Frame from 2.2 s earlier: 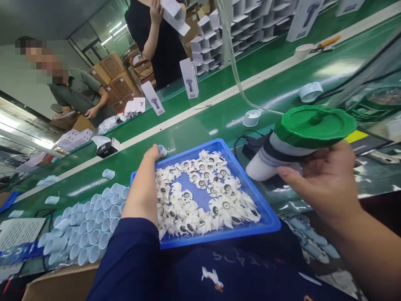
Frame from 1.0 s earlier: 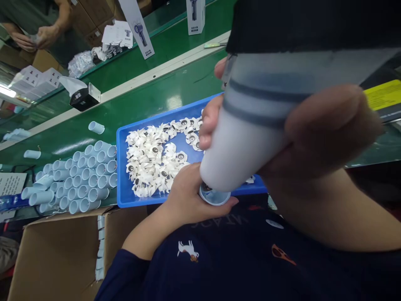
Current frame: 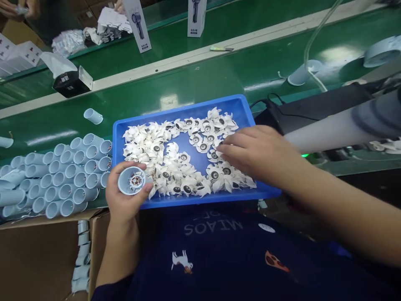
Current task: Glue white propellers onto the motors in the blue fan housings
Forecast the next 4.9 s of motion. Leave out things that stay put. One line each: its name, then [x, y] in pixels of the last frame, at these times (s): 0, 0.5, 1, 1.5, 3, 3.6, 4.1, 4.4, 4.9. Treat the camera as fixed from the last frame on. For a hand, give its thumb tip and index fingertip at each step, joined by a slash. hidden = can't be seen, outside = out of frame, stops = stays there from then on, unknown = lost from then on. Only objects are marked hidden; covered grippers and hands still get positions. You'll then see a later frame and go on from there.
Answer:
white glue dispenser with green lid: [367, 124] [367, 124] [367, 124] [367, 124] outside hidden [369, 51] [384, 57] [400, 63]
light blue fan housing: [132, 181] [145, 182] [187, 180] [203, 179] [201, 86] stops
light blue fan housing: [93, 116] [93, 116] [93, 116] [93, 116] [178, 168] [235, 196] [217, 180] [143, 164] [143, 171]
white propeller: hidden hidden [211, 166] [194, 178] hidden hidden hidden hidden hidden
left hand: [152, 182]/[133, 166] [169, 185]/[151, 164] [199, 191]/[193, 161] [201, 188]/[197, 160] [183, 177]/[183, 150] [257, 200]/[236, 185] [230, 194]/[220, 161] [163, 165]/[147, 148] [161, 171]/[145, 155]

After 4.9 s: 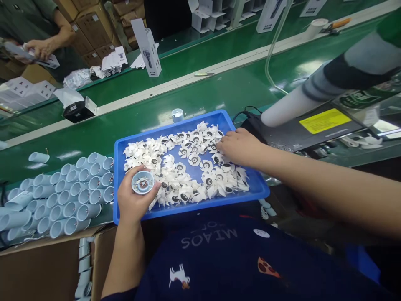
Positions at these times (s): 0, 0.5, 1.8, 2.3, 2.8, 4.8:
white glue dispenser with green lid: [329, 82] [329, 82] [329, 82] [329, 82] [347, 95] [283, 141]
light blue fan housing: [143, 183] [149, 183] [158, 122] stops
light blue fan housing: hidden hidden hidden [96, 154] [169, 191] hidden
left hand: [158, 181]/[143, 168] [163, 189]/[146, 169] [140, 132]/[134, 118] [104, 161]/[93, 149] [177, 204]/[173, 171] unknown
right hand: [228, 150]/[224, 153] [214, 157]/[208, 156] unknown

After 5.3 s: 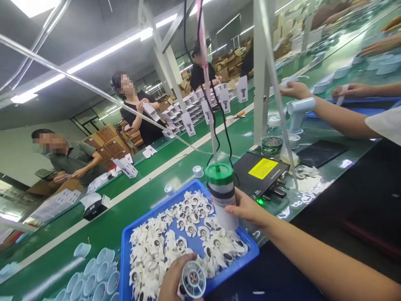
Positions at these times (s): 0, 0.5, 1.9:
white glue dispenser with green lid: [223, 195] [192, 182] [231, 192]
light blue fan housing: [193, 279] [201, 277] [139, 279]
left hand: [198, 300]/[190, 258] [221, 291]/[202, 256] [154, 273]/[139, 262]
right hand: [227, 209]/[210, 191] [186, 215]/[173, 206] [190, 247]/[186, 249]

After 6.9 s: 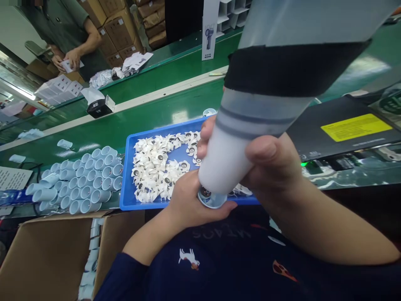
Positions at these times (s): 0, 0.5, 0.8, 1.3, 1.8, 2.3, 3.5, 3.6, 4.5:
white glue dispenser with green lid: [266, 96] [332, 97] [355, 130] [355, 130] [355, 130] [355, 130] hidden hidden hidden
light blue fan housing: [212, 196] [176, 175] [153, 169] [157, 170] [158, 171] [181, 184] [161, 122] stops
left hand: [235, 200]/[215, 187] [187, 180]/[174, 153] [163, 167]/[139, 148] [164, 170]/[155, 160] [164, 170]/[154, 159] [182, 189]/[171, 167] [138, 126]/[133, 122] [127, 131]/[121, 127] [210, 201]/[196, 162]
right hand: [248, 143]/[216, 123] [311, 112]/[290, 111] unknown

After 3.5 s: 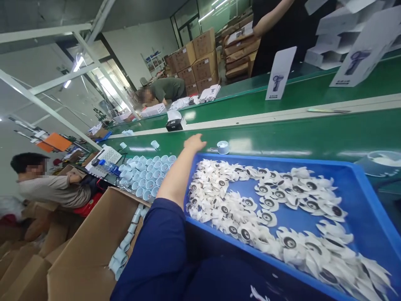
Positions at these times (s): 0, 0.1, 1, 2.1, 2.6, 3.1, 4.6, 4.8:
light blue fan housing: hidden hidden [343, 252] [311, 227] [241, 190] [231, 190] [233, 139] [230, 147]
left hand: [208, 144]/[203, 139] [197, 146]/[192, 141] [303, 265]/[290, 208] [263, 227]/[254, 192] [226, 194]/[215, 179] [227, 196]/[219, 182] [233, 149]/[231, 140] [235, 146]/[230, 145]

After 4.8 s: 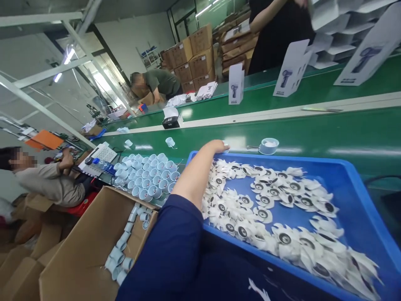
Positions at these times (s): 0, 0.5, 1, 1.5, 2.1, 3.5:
light blue fan housing: [226, 145] [245, 147] stops
light blue fan housing: hidden [173, 159] [260, 213] [290, 244] [290, 242] [222, 186]
left hand: [230, 144]/[225, 143] [177, 153]/[173, 149] [255, 225]/[269, 198] [337, 276]/[298, 235] [328, 265]/[297, 233] [237, 192]/[225, 176]

